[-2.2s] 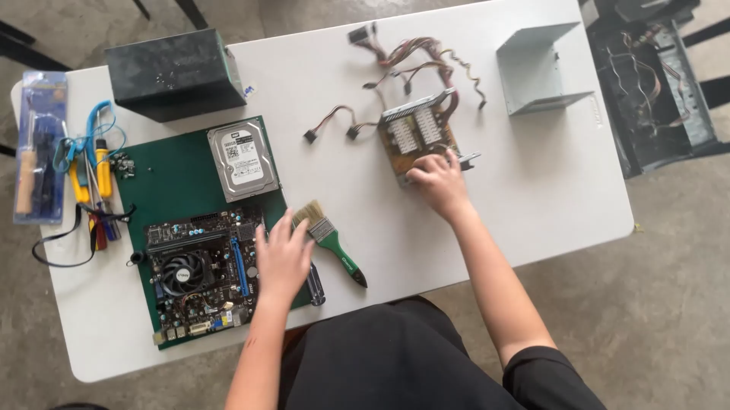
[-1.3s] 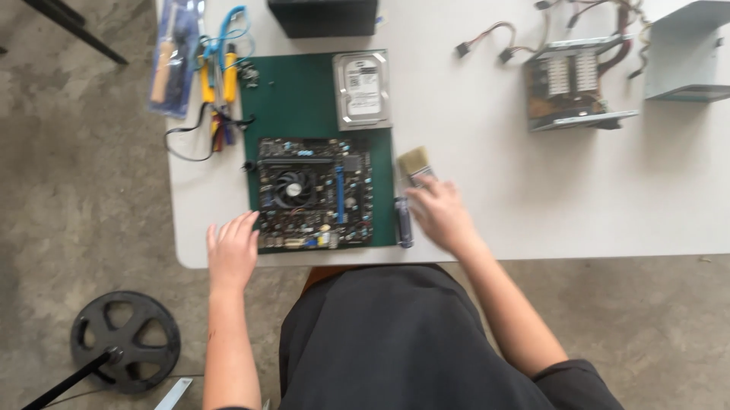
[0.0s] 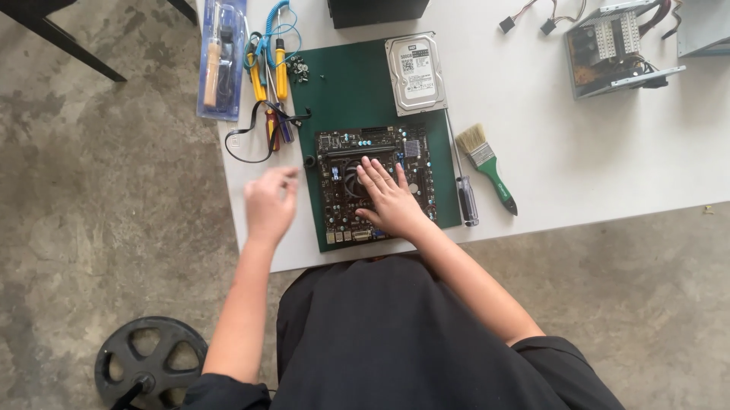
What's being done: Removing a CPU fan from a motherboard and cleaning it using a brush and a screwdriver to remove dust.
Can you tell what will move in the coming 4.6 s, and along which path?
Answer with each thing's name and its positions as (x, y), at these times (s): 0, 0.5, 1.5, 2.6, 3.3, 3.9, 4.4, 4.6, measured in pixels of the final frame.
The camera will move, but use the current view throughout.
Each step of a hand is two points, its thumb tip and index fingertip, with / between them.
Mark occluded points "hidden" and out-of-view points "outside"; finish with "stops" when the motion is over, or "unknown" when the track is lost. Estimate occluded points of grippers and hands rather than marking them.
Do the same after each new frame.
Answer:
black CPU fan with heatsink: (363, 181) (365, 179) (364, 180) (431, 202) (499, 204) (497, 194) (483, 204) (467, 198)
left hand: (296, 181)/(299, 171) (339, 188)/(335, 179) (339, 188)/(335, 182) (409, 188)/(391, 198) (489, 216)/(472, 187) (473, 208)/(495, 199) (473, 228)/(473, 177) (467, 222)/(452, 175)
right hand: (355, 214)/(358, 168) (387, 186)/(387, 171) (391, 184)/(388, 175) (455, 200)/(440, 207) (519, 203)/(506, 206) (507, 200)/(497, 172) (492, 219)/(491, 180) (477, 224)/(484, 172)

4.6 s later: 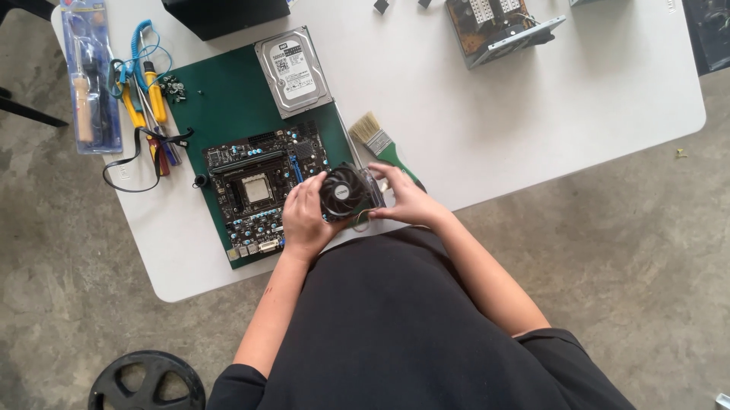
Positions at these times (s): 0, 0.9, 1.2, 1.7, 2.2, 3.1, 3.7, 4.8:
black CPU fan with heatsink: (344, 192) (370, 189) stops
clear-handled screwdriver: (348, 142) (452, 180) (433, 201) (432, 201) (409, 202) (395, 198) (410, 195) (408, 189)
left hand: (357, 216)/(323, 172) (363, 221)/(359, 168) (387, 210)/(391, 186) (397, 198)/(401, 195) (393, 199)/(394, 193) (387, 196)/(395, 194) (386, 195)/(394, 192) (421, 195)/(392, 191)
right hand: (368, 216)/(369, 162) (466, 196)/(491, 171) (439, 225)/(462, 195) (432, 221)/(454, 188) (417, 203)/(392, 187) (405, 212)/(390, 203) (411, 205)/(419, 195) (403, 211)/(426, 181)

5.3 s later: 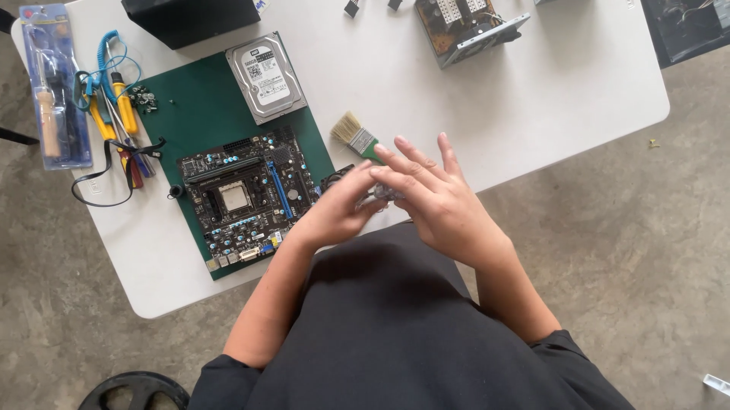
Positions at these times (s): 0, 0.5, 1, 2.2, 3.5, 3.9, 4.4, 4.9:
clear-handled screwdriver: (383, 191) (388, 199) (395, 197) (406, 183) (389, 194) (401, 192) (394, 171) (383, 164)
left hand: (388, 205)/(395, 179) (408, 211)/(412, 180) (410, 204)/(406, 181) (399, 196)/(413, 162) (127, 113)/(126, 99) (119, 113)/(119, 100) (343, 172)/(360, 158) (349, 174)/(365, 165)
right hand: (395, 195)/(372, 172) (393, 202)/(378, 187) (380, 212)/(395, 182) (415, 192)/(416, 148) (422, 205)/(425, 169) (427, 202)/(440, 164) (410, 176)/(426, 144) (389, 170)/(386, 139)

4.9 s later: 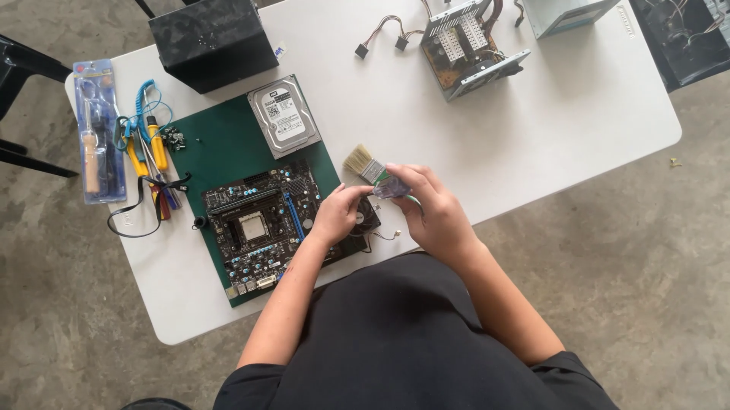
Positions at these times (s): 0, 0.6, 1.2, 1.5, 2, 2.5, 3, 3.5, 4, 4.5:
clear-handled screwdriver: (388, 188) (382, 179) (392, 169) (389, 170) (391, 176) (371, 175) (372, 177) (371, 178) (370, 178) (380, 172)
left hand: (359, 198)/(374, 188) (380, 226)/(364, 188) (379, 226)/(363, 187) (380, 226)/(364, 187) (377, 221)/(361, 181) (370, 195)/(372, 173) (367, 182)/(363, 172) (365, 183)/(359, 173) (377, 197)/(351, 160) (376, 233)/(351, 197)
right hand: (394, 194)/(390, 165) (374, 189)/(372, 172) (384, 176)/(387, 160) (389, 174)/(387, 158) (397, 167)/(386, 170) (367, 174)/(365, 164) (358, 184)/(374, 166) (358, 184)/(371, 170) (359, 185)/(369, 171) (370, 179)/(380, 168)

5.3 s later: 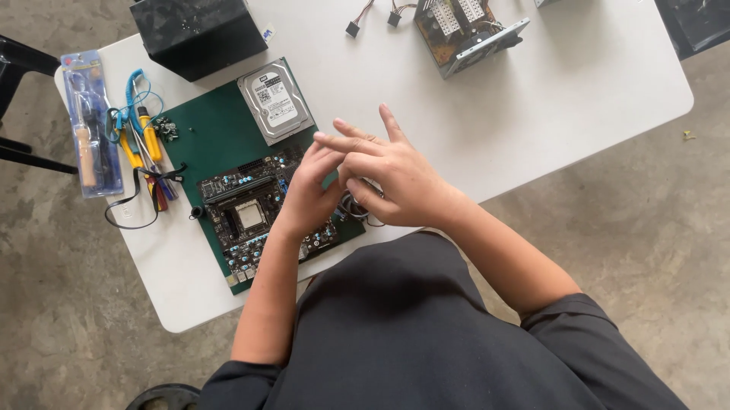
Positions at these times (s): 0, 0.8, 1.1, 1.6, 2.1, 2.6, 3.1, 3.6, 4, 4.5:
clear-handled screwdriver: (351, 163) (359, 154) (351, 150) (353, 150) (355, 151) (383, 150) (377, 156) stops
left hand: (357, 171)/(364, 151) (376, 165)/(361, 148) (363, 166)/(357, 140) (371, 171)/(359, 142) (372, 169)/(357, 143) (340, 182)/(345, 159) (357, 187)/(361, 172) stops
right hand: (348, 181)/(348, 189) (340, 169)/(360, 137) (361, 175)/(334, 127) (356, 179)/(338, 119) (347, 181)/(353, 116) (366, 152)/(385, 116) (361, 161)/(376, 135) (360, 162)/(373, 135) (361, 165)/(369, 134) (362, 178)/(368, 137)

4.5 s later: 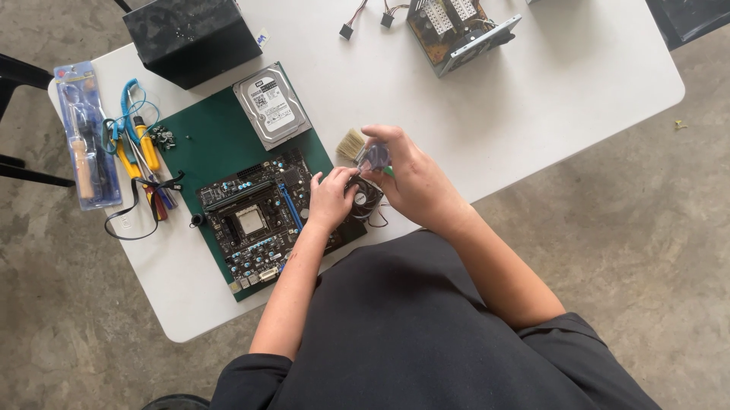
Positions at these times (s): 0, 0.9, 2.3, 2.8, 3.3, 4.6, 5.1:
clear-handled screwdriver: (374, 156) (360, 147) (367, 157) (363, 145) (360, 150) (405, 137) (371, 161)
left hand: (358, 186)/(360, 170) (375, 168)/(365, 143) (360, 165)/(358, 151) (365, 166)/(354, 137) (364, 166)/(360, 142) (338, 181)/(337, 177) (179, 172)/(179, 170)
right hand: (362, 174)/(366, 133) (361, 160)/(355, 126) (345, 172)/(358, 130) (359, 165)/(357, 125) (351, 168)/(364, 112) (406, 140)/(420, 92) (372, 165)/(382, 121)

